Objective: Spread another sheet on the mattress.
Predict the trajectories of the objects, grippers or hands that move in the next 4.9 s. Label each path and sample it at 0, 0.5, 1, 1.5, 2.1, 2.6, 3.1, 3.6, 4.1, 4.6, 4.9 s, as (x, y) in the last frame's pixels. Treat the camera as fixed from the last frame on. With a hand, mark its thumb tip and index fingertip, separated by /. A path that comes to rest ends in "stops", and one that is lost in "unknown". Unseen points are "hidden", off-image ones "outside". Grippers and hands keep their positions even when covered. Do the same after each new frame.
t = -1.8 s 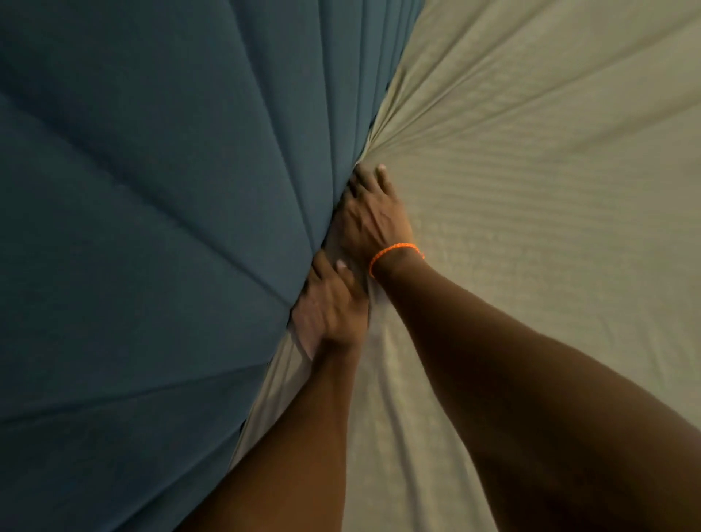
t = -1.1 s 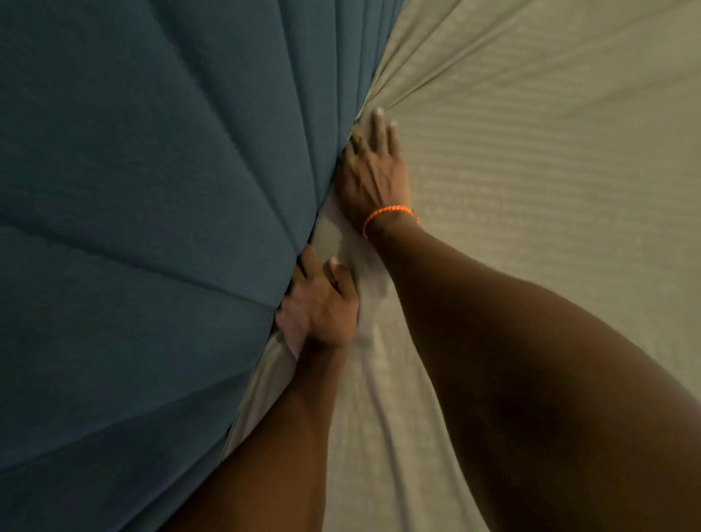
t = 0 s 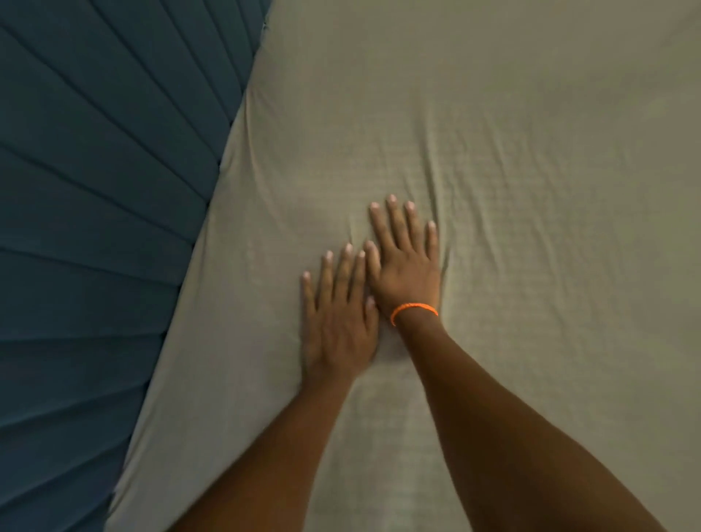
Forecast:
grey-beige bed sheet: (471, 186) (533, 328) (658, 427) outside outside outside outside outside outside outside outside
left hand: (367, 299)/(354, 255) (531, 499)/(529, 445) outside outside outside outside outside outside outside outside outside
right hand: (375, 245)/(383, 207) (592, 474)/(628, 442) outside outside outside outside outside outside outside outside outside

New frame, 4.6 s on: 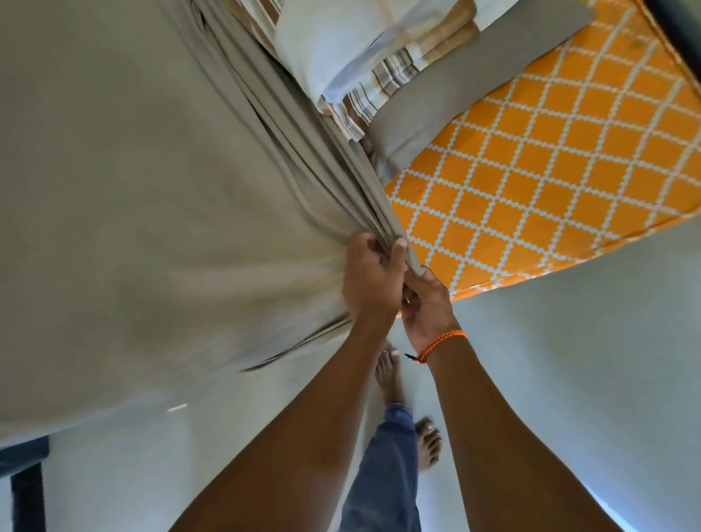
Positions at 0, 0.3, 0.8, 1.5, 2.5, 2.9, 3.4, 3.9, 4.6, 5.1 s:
grey-beige bed sheet: (175, 197) (162, 188) (181, 189) (244, 190) (215, 179) (182, 120) stops
cream and brown patterned pillow: (361, 44) (361, 44) (361, 44) (361, 44) (361, 44) (361, 44) (417, 27) (326, 20) (116, 112) (116, 112)
left hand: (401, 238)/(379, 247) (372, 226)/(356, 226) (401, 217)/(403, 227) (522, 267)/(514, 271) (492, 224)/(469, 218) (359, 91)/(373, 97) outside outside (41, 20)/outside (375, 48)/(382, 37)
right hand: (399, 266)/(396, 271) (387, 275)/(384, 279) (368, 134)/(362, 160) (520, 198)/(514, 203) (486, 149)/(484, 161) outside/(372, 12) outside outside (130, 23)/(114, 23) outside

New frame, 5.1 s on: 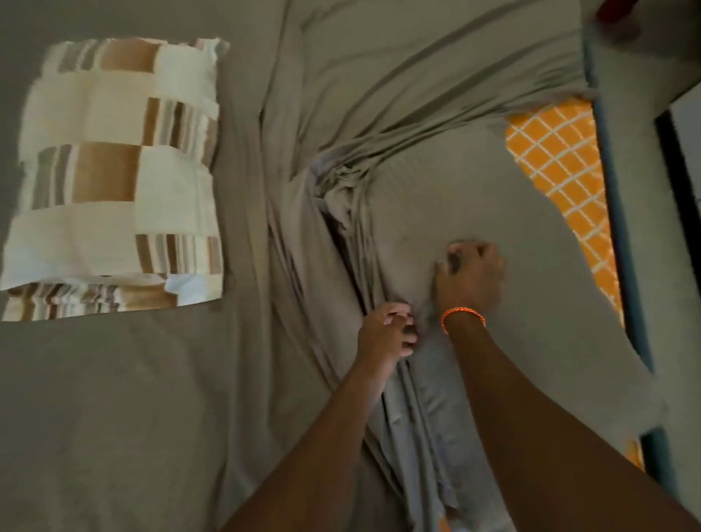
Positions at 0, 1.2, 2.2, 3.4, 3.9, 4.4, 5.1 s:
grey-beige bed sheet: (274, 241) (274, 241) (274, 241) (299, 304) (337, 339) (404, 406) (527, 454)
plain grey pillow: (504, 296) (664, 362) (119, 162) (93, 240) stops
left hand: (398, 317)/(409, 315) (622, 310)/(609, 272) outside (503, 384)/(486, 393) (598, 516)/(557, 478) outside outside
right hand: (444, 265)/(451, 258) outside (127, 72)/(147, 129) (480, 299)/(470, 291) (555, 379)/(548, 361) outside (645, 459)/(638, 411)

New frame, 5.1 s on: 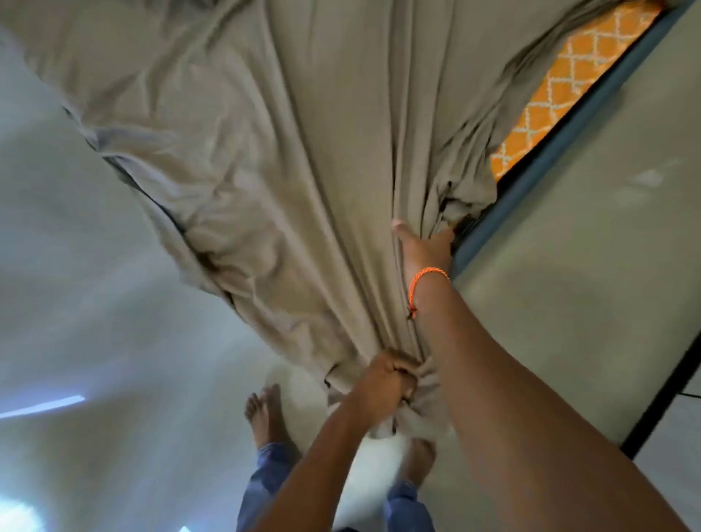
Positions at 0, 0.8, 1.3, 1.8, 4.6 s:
grey-beige bed sheet: (307, 143) (372, 153) (323, 174) (280, 210) (301, 250)
left hand: (405, 395)/(413, 393) (439, 352)/(451, 355) (324, 339)/(340, 330) (261, 317)/(257, 313) (279, 338)/(289, 334)
right hand: (395, 219)/(437, 222) (520, 344)/(536, 337) (393, 337)/(404, 304) (217, 273)/(202, 239) (308, 389)/(300, 382)

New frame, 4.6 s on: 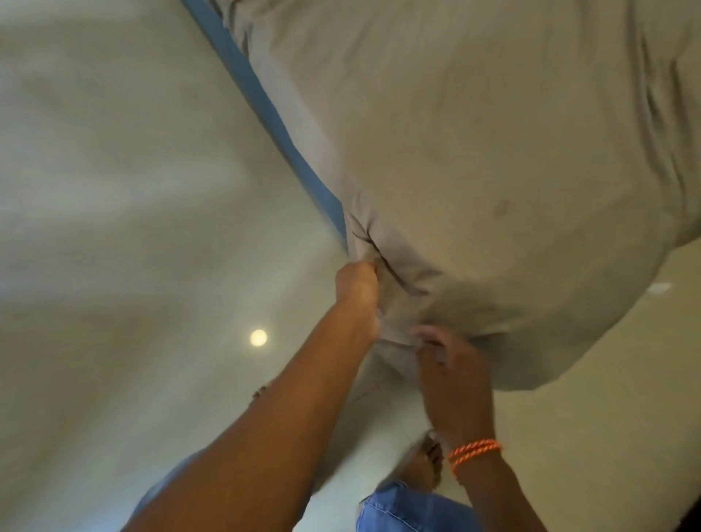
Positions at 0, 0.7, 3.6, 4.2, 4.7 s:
grey-beige bed sheet: (482, 154) (492, 178) (491, 194) (508, 170) (498, 176)
left hand: (382, 275)/(391, 276) (398, 287)/(412, 276) (431, 290)/(416, 281) (458, 321)/(468, 321) (471, 328)/(461, 323)
right hand: (422, 343)/(410, 332) (454, 353)/(480, 334) (500, 371)/(491, 369) (586, 353)/(571, 355) (490, 333)/(557, 319)

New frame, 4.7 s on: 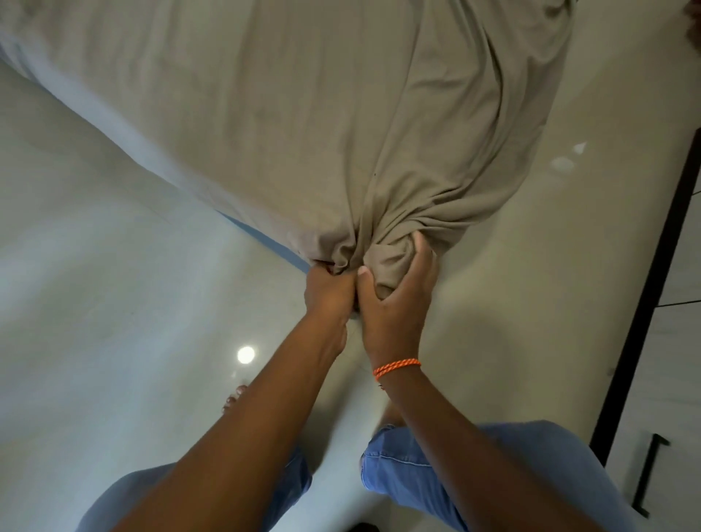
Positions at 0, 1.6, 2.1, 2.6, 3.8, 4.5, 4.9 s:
grey-beige bed sheet: (318, 121) (303, 99) (309, 100) (314, 101) outside outside outside
left hand: (362, 270)/(356, 269) (315, 251)/(313, 232) unknown

